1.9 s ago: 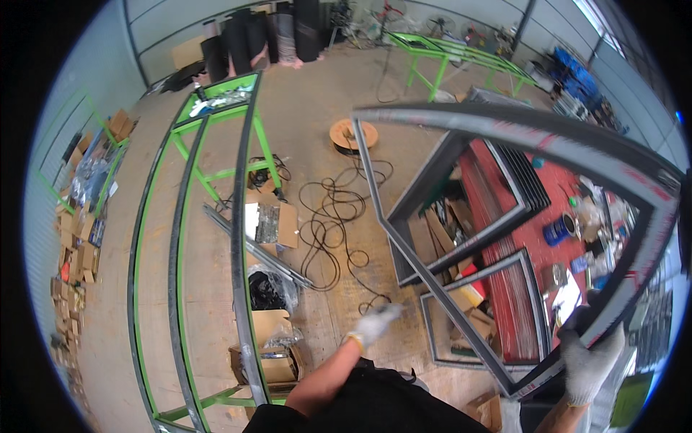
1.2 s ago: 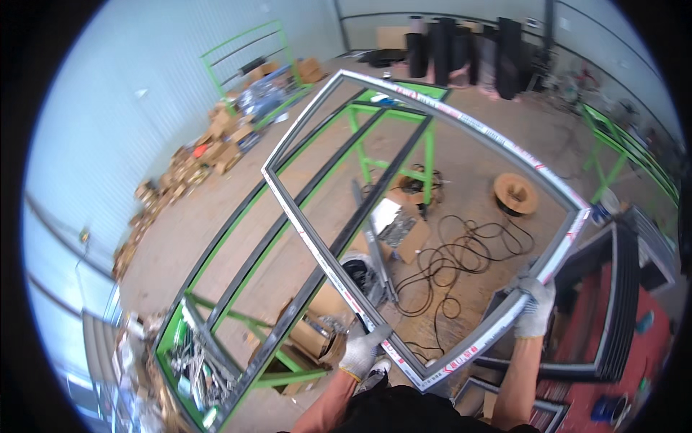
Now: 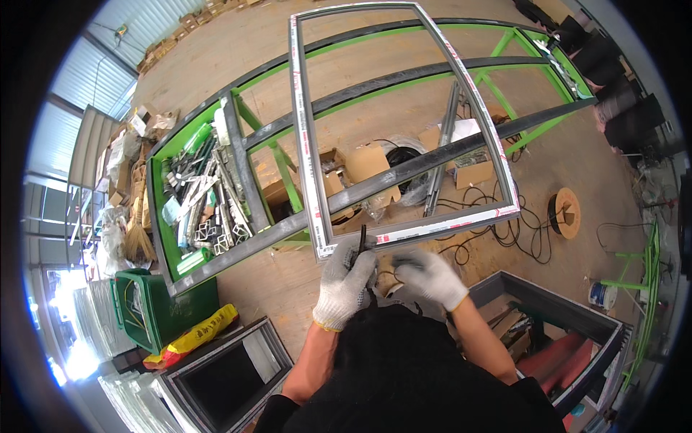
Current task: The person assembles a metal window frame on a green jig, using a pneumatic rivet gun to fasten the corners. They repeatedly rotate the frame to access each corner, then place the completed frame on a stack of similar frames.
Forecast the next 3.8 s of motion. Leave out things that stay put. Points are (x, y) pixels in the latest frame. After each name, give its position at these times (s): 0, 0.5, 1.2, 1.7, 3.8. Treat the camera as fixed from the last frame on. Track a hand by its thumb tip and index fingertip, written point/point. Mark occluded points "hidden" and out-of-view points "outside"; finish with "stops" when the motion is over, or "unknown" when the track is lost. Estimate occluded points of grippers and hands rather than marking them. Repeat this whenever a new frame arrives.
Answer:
metal window frame with printed tape: (395, 119) (395, 119) (391, 126) (391, 122) (424, 137)
black rubber sealing strip: (362, 240) (410, 250) (472, 226) (465, 225) (445, 231)
left hand: (368, 253)/(372, 245) (393, 241)/(392, 231) (424, 233)/(416, 238) (411, 233)/(411, 234) (399, 233)/(398, 239)
right hand: (398, 274)/(395, 258) (452, 259)/(447, 259) (539, 212)/(536, 212) (527, 206)/(524, 201) (502, 220)/(493, 219)

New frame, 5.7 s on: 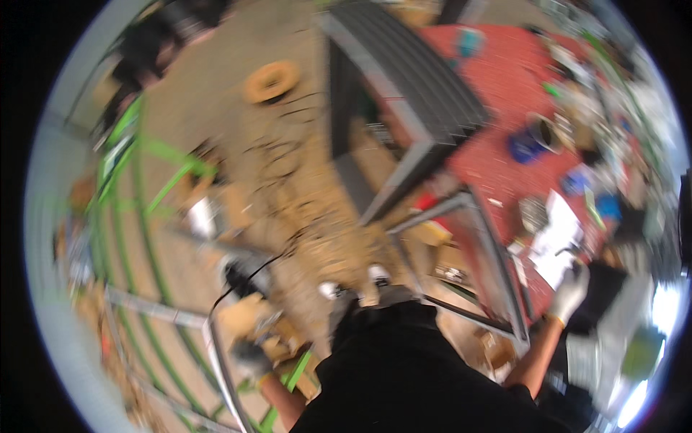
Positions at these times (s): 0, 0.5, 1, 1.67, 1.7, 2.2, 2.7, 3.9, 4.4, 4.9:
metal window frame with printed tape: (162, 373) (162, 373) (162, 373) (159, 372) (159, 371) (176, 379) (178, 379) (161, 340) stops
black rubber sealing strip: (232, 287) (232, 287) (246, 297) (262, 307) (263, 307) (285, 344) (284, 340) (260, 374) (259, 379) (259, 380)
yellow-handled cutting pliers: (569, 258) (345, 268) (243, 295) (172, 327) (175, 327) (222, 313) (192, 333) (244, 344) (254, 360) (260, 364)
left hand: (251, 336)/(250, 336) (240, 328)/(243, 319) (243, 315)/(249, 307) (260, 325)/(261, 317) (265, 330)/(267, 323) (287, 359)/(287, 350) (288, 358)/(288, 351) (257, 383)/(259, 375) (264, 386)/(264, 379) (265, 388)/(267, 383)
right hand: (569, 267)/(575, 257) (362, 275)/(346, 266) (258, 307)/(254, 310) (177, 326)/(175, 334) (180, 326)/(177, 336) (222, 307)/(228, 332) (192, 323)/(191, 332) (252, 350)/(256, 350) (253, 352)/(251, 359) (256, 355)/(256, 363)

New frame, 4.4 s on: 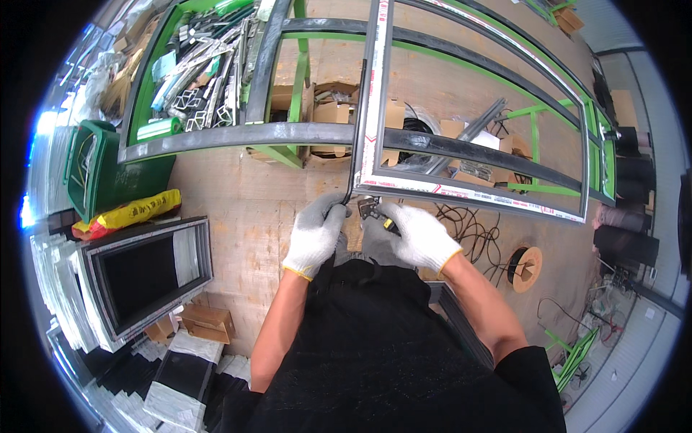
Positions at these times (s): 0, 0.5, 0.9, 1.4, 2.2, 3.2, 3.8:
metal window frame with printed tape: (481, 108) (481, 108) (481, 108) (481, 108) (470, 120) stops
black rubber sealing strip: (348, 195) (348, 196) (347, 196) (351, 195) (353, 187) (361, 184) (359, 185)
yellow-handled cutting pliers: (381, 218) (368, 216) (366, 216) (400, 231) (355, 136) (343, 165) (339, 169)
left hand: (340, 206)/(343, 198) (337, 208)/(338, 202) (337, 209)/(338, 203) (341, 208)/(342, 203) (371, 188)/(375, 194) (374, 186)/(377, 193) (366, 184)/(368, 188)
right hand: (395, 236)/(383, 210) (386, 231)/(370, 206) (382, 231)/(370, 211) (414, 246)/(390, 222) (357, 157)/(359, 146) (355, 172)/(347, 156) (353, 180)/(348, 157)

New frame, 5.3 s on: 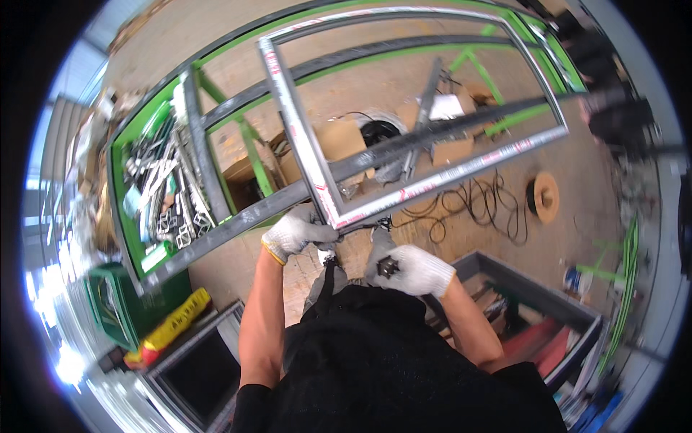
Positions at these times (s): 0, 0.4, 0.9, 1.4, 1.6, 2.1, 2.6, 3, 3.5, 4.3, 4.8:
metal window frame with printed tape: (416, 103) (420, 124) (389, 141) (390, 131) (390, 131) (408, 126) (403, 122) (408, 119) (405, 125) (390, 132) (388, 132)
black rubber sealing strip: (357, 227) (384, 245) (398, 238) (394, 238) (418, 226) (470, 200) (524, 230) (506, 215) (449, 210) (472, 194) (478, 195)
yellow-handled cutting pliers: (387, 267) (371, 259) (489, 209) (414, 240) (436, 239) (456, 225) (622, 240) (583, 231) (446, 221) (536, 188) (521, 202)
left hand: (334, 234)/(335, 232) (341, 262)/(344, 255) (266, 290)/(271, 279) (245, 289)/(248, 278) (225, 250)/(223, 240) (443, 209)/(428, 192) (419, 220)/(405, 206) (422, 223)/(406, 204) (421, 220)/(406, 205) (389, 235)/(381, 219) (381, 237)/(373, 221)
right hand: (378, 281)/(374, 273) (351, 253)/(356, 245) (485, 191)/(486, 189) (402, 229)/(402, 225) (425, 229)/(423, 226) (471, 204)/(464, 203) (638, 234)/(634, 230) (579, 222)/(575, 230) (438, 213)/(432, 216) (534, 180)/(531, 183) (527, 179)/(520, 185)

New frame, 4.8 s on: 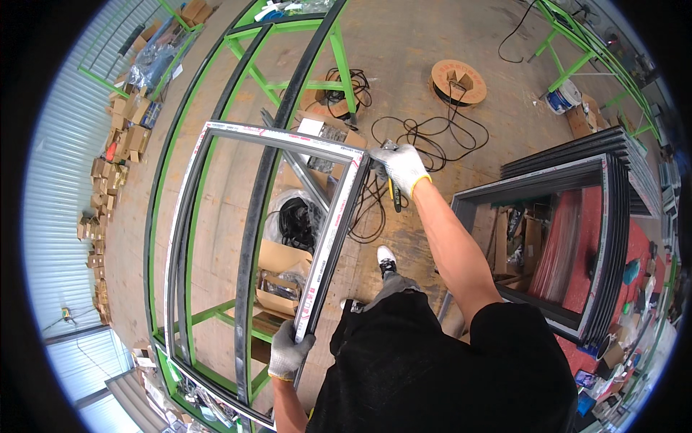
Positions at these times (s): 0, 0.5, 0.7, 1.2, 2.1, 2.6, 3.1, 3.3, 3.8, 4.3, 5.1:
metal window frame with printed tape: (253, 265) (251, 266) (252, 265) (244, 260) (229, 235) (237, 218) (243, 238) (243, 255) (233, 290) (238, 304) (237, 321)
black rubber sealing strip: (346, 227) (345, 231) (345, 230) (353, 228) (365, 270) (334, 317) (339, 344) (368, 333) (337, 342) (327, 365) (310, 366)
yellow-handled cutting pliers: (393, 173) (383, 173) (385, 177) (400, 159) (398, 207) (364, 300) (373, 326) (448, 251) (389, 290) (377, 340) (332, 357)
left hand: (311, 337)/(301, 330) (314, 337)/(303, 327) (314, 336)/(304, 327) (310, 336)/(297, 328) (296, 295)/(311, 288) (292, 339)/(301, 330) (293, 349)/(304, 344) (281, 376)/(289, 373) (293, 368)/(306, 365) (304, 364)/(313, 356) (313, 376)/(312, 364)
right hand: (371, 151)/(376, 161) (368, 160)/(372, 160) (370, 156)/(373, 161) (385, 149)/(393, 153) (384, 224)/(396, 211) (361, 319)/(373, 305) (385, 332)/(382, 319) (462, 257)/(461, 246) (396, 305)/(398, 286) (387, 356)/(371, 345) (345, 353)/(326, 349)

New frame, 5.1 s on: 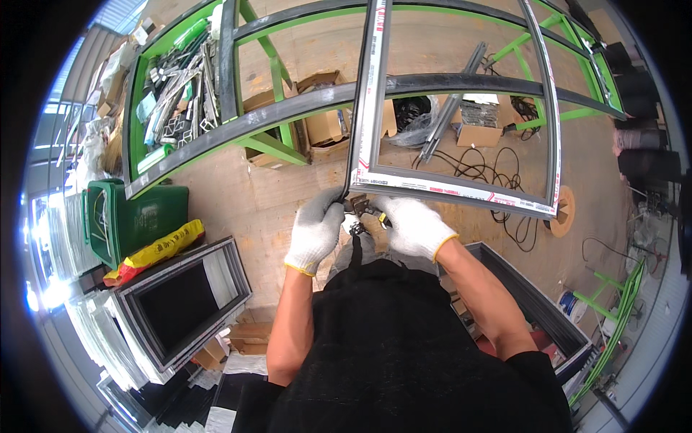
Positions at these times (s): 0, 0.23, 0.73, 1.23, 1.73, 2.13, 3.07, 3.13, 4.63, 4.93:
black rubber sealing strip: (345, 193) (346, 195) (348, 197) (353, 194) (362, 194) (359, 190) (363, 179) (364, 178) (380, 192) (371, 193)
yellow-handled cutting pliers: (373, 212) (369, 212) (368, 212) (372, 214) (371, 167) (347, 173) (343, 178) (344, 177) (343, 143) (338, 142)
left hand: (338, 203)/(344, 194) (336, 207)/(341, 194) (338, 207)/(340, 193) (346, 199)/(347, 202) (362, 214)/(366, 211) (368, 206)/(364, 202) (374, 180)/(381, 185) (373, 181)/(382, 185) (358, 164)/(356, 172) (348, 169)/(349, 177)
right hand: (394, 225)/(377, 200) (387, 226)/(371, 203) (384, 223)/(369, 205) (385, 228)/(384, 223) (378, 188)/(357, 159) (357, 170)/(342, 170) (356, 169)/(346, 160) (357, 171)/(347, 161) (363, 150)/(347, 136) (355, 147)/(352, 124)

